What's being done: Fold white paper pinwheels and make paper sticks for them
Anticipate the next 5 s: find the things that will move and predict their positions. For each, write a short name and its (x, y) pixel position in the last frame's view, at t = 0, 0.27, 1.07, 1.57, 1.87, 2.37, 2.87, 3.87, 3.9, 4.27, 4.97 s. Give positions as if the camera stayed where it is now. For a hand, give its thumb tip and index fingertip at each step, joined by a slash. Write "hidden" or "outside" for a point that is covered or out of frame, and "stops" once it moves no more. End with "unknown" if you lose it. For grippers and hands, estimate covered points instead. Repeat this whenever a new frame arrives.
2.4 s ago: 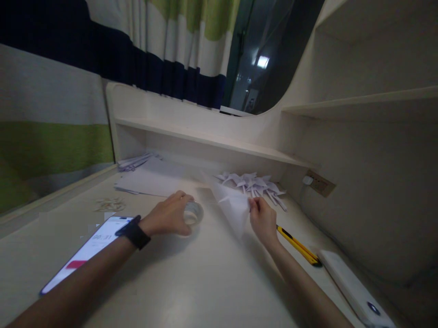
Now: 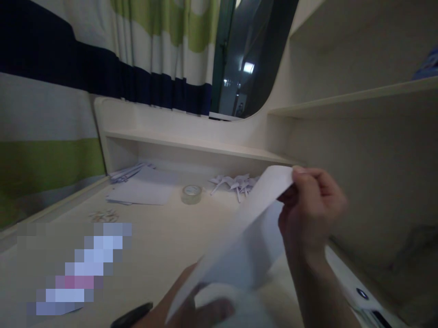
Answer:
white paper sheet: (240, 241) (226, 237) (210, 252) (211, 253) (214, 257) (213, 261) (207, 259) (211, 266) (212, 266) (221, 261) (212, 265)
right hand: (303, 179)/(292, 185) (257, 172)/(260, 166) (239, 202)/(243, 208) (239, 212)/(240, 206) (233, 217)/(236, 212) (228, 229)/(226, 222) (227, 238)/(221, 229) (236, 257)/(217, 241) (235, 258)/(218, 239) (215, 228)/(208, 219) (212, 226)/(210, 214)

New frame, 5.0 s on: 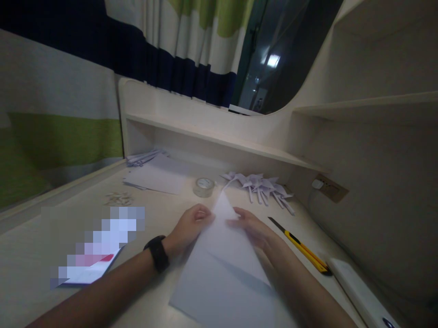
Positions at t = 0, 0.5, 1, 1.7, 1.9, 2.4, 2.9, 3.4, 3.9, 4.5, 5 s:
white paper sheet: (224, 264) (223, 281) (225, 281) (236, 272) (238, 271) (239, 270) (239, 275) (246, 268) (234, 278) (236, 284) (238, 285)
left hand: (216, 216)/(211, 215) (221, 232)/(229, 224) (223, 237)/(231, 223) (223, 238)/(226, 226) (222, 234)/(225, 223) (222, 235)/(225, 225) (224, 239)/(225, 229) (236, 215)/(235, 216) (227, 220)/(223, 227) (230, 227)/(226, 232) (228, 218)/(227, 226)
right hand: (228, 224)/(224, 211) (228, 221)/(228, 215) (230, 221)/(235, 213) (243, 214)/(243, 206) (251, 205)/(245, 202) (250, 204)/(247, 201) unknown

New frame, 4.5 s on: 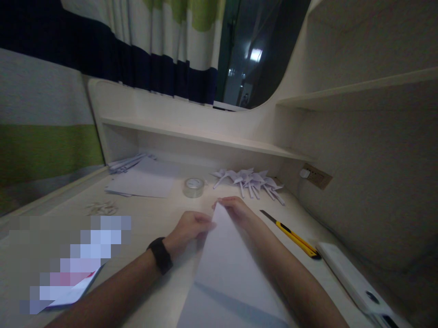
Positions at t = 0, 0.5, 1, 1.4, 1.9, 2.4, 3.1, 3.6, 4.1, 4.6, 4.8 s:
white paper sheet: (229, 281) (230, 282) (229, 282) (223, 282) (217, 283) (210, 283) stops
left hand: (219, 225)/(217, 230) (217, 217)/(217, 224) (218, 217)/(216, 224) (218, 218)/(217, 224) (218, 220)/(218, 223) (213, 216)/(214, 211) (213, 216)/(217, 213) (213, 217)/(216, 212) (213, 217)/(215, 212) (211, 216)/(212, 211) (211, 216)/(212, 211)
right hand: (219, 201)/(216, 206) (215, 205)/(212, 209) (213, 207)/(210, 209) (214, 204)/(210, 208) (213, 205)/(214, 209) (215, 202)/(217, 210) (214, 205)/(216, 207) (216, 199)/(218, 208) (214, 204)/(216, 207) (211, 202)/(216, 209) (211, 205)/(216, 211)

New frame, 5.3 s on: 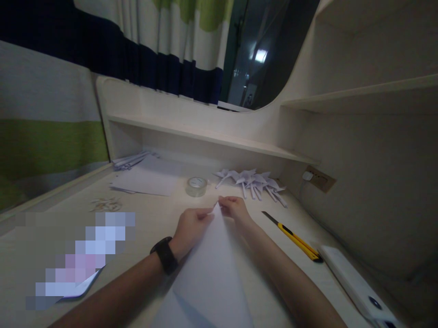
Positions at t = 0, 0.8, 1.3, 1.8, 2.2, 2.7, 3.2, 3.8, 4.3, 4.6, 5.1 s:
white paper sheet: (209, 281) (208, 280) (208, 278) (210, 273) (217, 271) (220, 270) (215, 268) (215, 271) (211, 270) stops
left hand: (213, 215)/(217, 210) (212, 212)/(214, 211) (206, 209)/(208, 205) (205, 206)/(207, 204) (209, 211)/(208, 215) (205, 209)/(202, 215) (201, 207)/(197, 213) (201, 211)/(194, 217) (200, 210)/(193, 217) (200, 209)/(191, 218) (200, 206)/(196, 213)
right hand: (218, 199)/(219, 205) (209, 211)/(215, 217) (209, 208)/(215, 215) (210, 210)/(214, 221) (211, 213)/(217, 222) (211, 211)/(216, 224) (209, 216)/(215, 228) (210, 217)/(212, 226) stops

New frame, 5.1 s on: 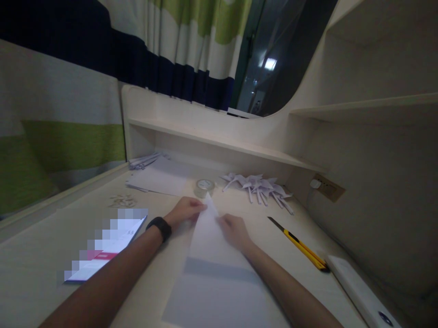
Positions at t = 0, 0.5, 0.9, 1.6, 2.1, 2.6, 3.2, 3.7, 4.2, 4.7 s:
white paper sheet: (216, 268) (223, 274) (231, 273) (226, 275) (216, 272) (220, 273) (222, 263) (222, 259) (222, 257) (222, 255)
right hand: (218, 219)/(218, 227) (215, 221)/(217, 230) (220, 223)/(224, 231) (209, 214)/(209, 217) (222, 233)/(224, 236) (220, 230)/(224, 238) (227, 221)/(228, 229) (227, 222)/(229, 228) (228, 222)/(230, 231) (227, 226)/(231, 232)

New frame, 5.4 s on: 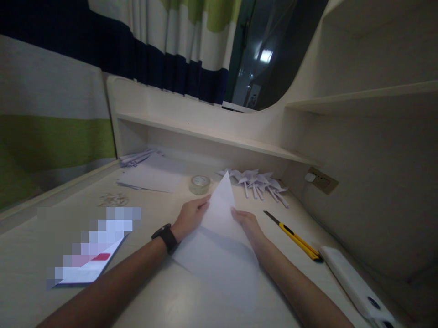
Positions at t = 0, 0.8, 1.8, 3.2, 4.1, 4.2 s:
white paper sheet: (220, 239) (217, 236) (224, 213) (224, 211) (224, 240) (226, 239)
left hand: (210, 203)/(214, 196) (203, 202)/(205, 195) (207, 197)/(208, 196) (194, 185)/(202, 188) (217, 197)/(214, 193) (214, 196)/(210, 189)
right hand: (231, 209)/(230, 216) (228, 212)/(229, 221) (246, 204)/(241, 204) (255, 219)/(246, 213) (230, 224)/(231, 209) (232, 225)/(233, 210)

